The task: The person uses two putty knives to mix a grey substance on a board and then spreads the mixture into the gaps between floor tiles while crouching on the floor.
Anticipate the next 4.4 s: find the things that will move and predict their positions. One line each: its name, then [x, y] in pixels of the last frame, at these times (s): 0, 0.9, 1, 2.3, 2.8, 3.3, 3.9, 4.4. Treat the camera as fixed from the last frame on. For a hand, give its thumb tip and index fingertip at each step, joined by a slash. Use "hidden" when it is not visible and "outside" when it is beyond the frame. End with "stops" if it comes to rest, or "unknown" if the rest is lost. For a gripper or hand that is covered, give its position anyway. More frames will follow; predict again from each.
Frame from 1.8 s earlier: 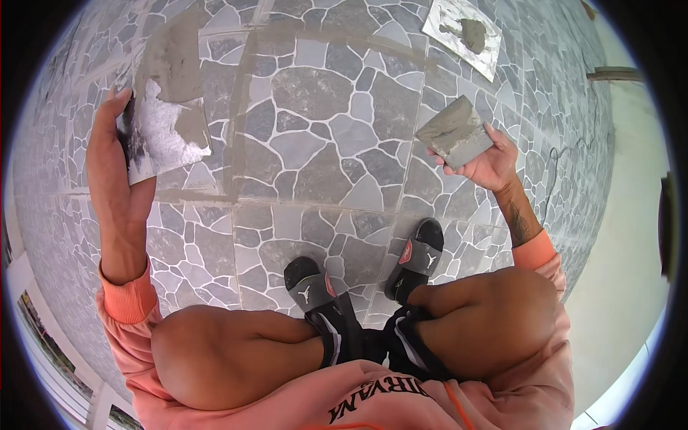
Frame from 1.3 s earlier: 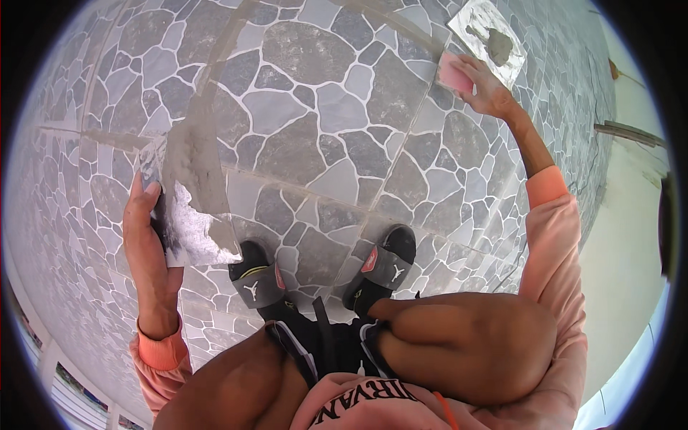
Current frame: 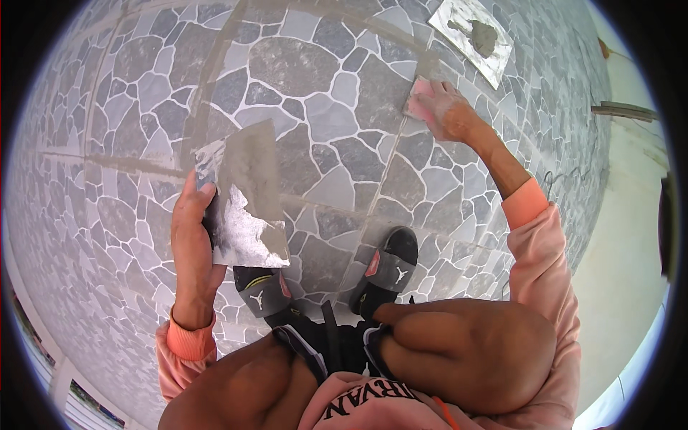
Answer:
metal putty scraper with black grip: [245, 204] [257, 198] [253, 197] [271, 193] [261, 197] [245, 190] [243, 186] [240, 191]
pink and grey grout spreader: [424, 100] [416, 151] [412, 155] [384, 211] [436, 45] [409, 83] [360, 228] [355, 211]
left hand: [202, 188]/[212, 163] [215, 183]/[223, 161] [216, 185]/[225, 158] [232, 182]/[231, 160] [224, 189]/[221, 168] [211, 177]/[213, 160] [205, 177]/[206, 155] [205, 185]/[209, 162]
right hand: [434, 114]/[425, 100] [422, 169]/[411, 152] [420, 173]/[409, 157] [393, 226]/[386, 211] [440, 54]/[441, 45] [425, 92]/[417, 79] [375, 231]/[372, 220] [369, 229]/[364, 210]

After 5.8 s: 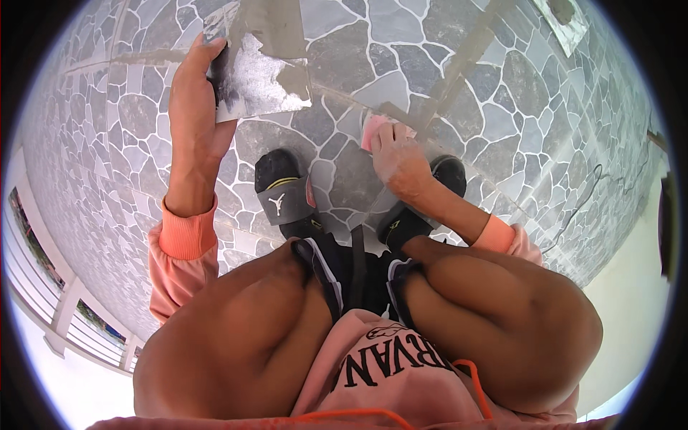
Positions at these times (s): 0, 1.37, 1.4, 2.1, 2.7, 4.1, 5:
metal putty scraper with black grip: [259, 59] [266, 74] [276, 76] [249, 71] [203, 47] [190, 74] [181, 65]
pink and grey grout spreader: [383, 133] [413, 129] [418, 127] [280, 68] [342, 109] [268, 71] [272, 80]
left hand: [217, 48]/[221, 37] [246, 50]/[269, 39] [258, 49]/[280, 41] [230, 44]/[258, 35] [170, 36]/[194, 21] [165, 57]/[184, 43] [154, 49]/[176, 36]
right hand: [387, 151]/[381, 134] [416, 141]/[417, 133] [421, 141]/[422, 130] [319, 92]/[279, 62] [344, 124]/[341, 111] [303, 96]/[278, 71] [271, 95]/[268, 83]

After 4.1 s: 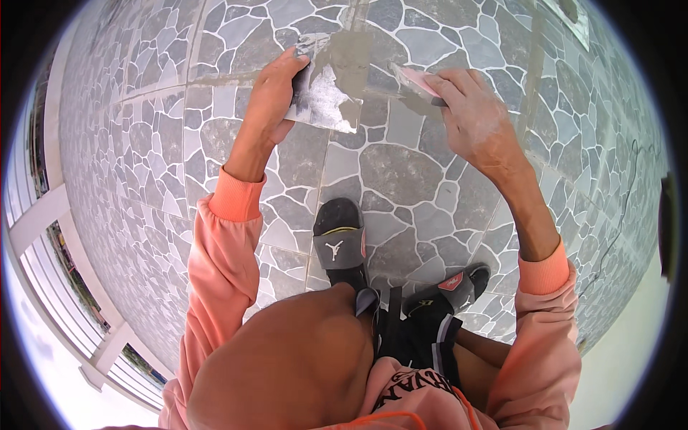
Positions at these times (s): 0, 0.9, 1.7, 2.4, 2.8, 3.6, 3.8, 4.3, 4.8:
metal putty scraper with black grip: [328, 82] [318, 70] [294, 66] [279, 57] [312, 47] [416, 120] [432, 145] [439, 164] [446, 167]
pink and grey grout spreader: [418, 84] [396, 102] [337, 84] [336, 81] [455, 118] [584, 213] [574, 211] [544, 166] [540, 159]
left hand: [303, 58]/[315, 51] [289, 47]/[308, 41] [264, 42]/[267, 34] [246, 24]/[262, 22] [284, 9]/[299, 8] [410, 85]/[400, 71] [428, 116]/[431, 102] [438, 138]/[439, 123] [447, 138]/[450, 128]
right hand: [452, 109]/[431, 83] [397, 117]/[391, 105] [324, 121]/[322, 111] [349, 95]/[352, 97] [466, 127]/[462, 129] [594, 220]/[586, 206] [582, 220]/[573, 205] [550, 186]/[551, 168] [547, 180]/[547, 162]

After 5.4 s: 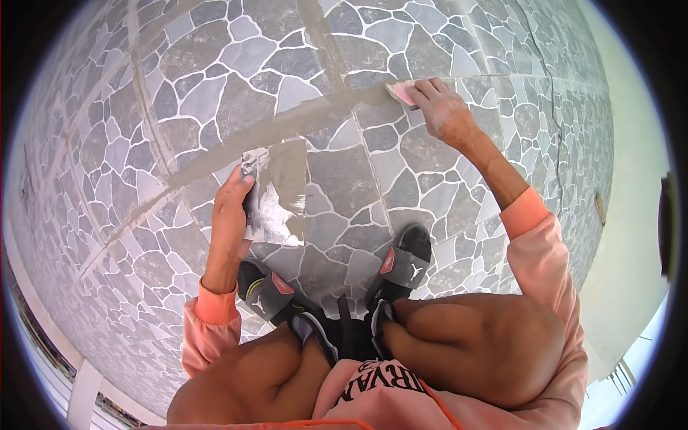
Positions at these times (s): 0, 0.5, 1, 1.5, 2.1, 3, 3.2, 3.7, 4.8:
metal putty scraper with black grip: [274, 196] [282, 197] [287, 189] [295, 195] [288, 201] [274, 188] [262, 184] [282, 150] [264, 190]
pink and grey grout spreader: [404, 94] [437, 98] [459, 86] [484, 79] [503, 77] [374, 87] [330, 101] [364, 120] [495, 75]
left hand: [249, 179]/[260, 156] [255, 181]/[264, 159] [260, 176]/[270, 157] [266, 174]/[272, 159] [260, 182]/[266, 165] [248, 169]/[258, 150] [238, 169]/[250, 147] [252, 142]/[265, 128] [236, 172]/[247, 151]
right hand: [423, 113]/[410, 101] [455, 109]/[439, 97] [474, 103]/[461, 85] [498, 98]/[485, 78] [508, 86]/[507, 78] [373, 91]/[384, 90] [330, 107]/[340, 102] [377, 156]/[360, 115] [495, 78]/[497, 72]

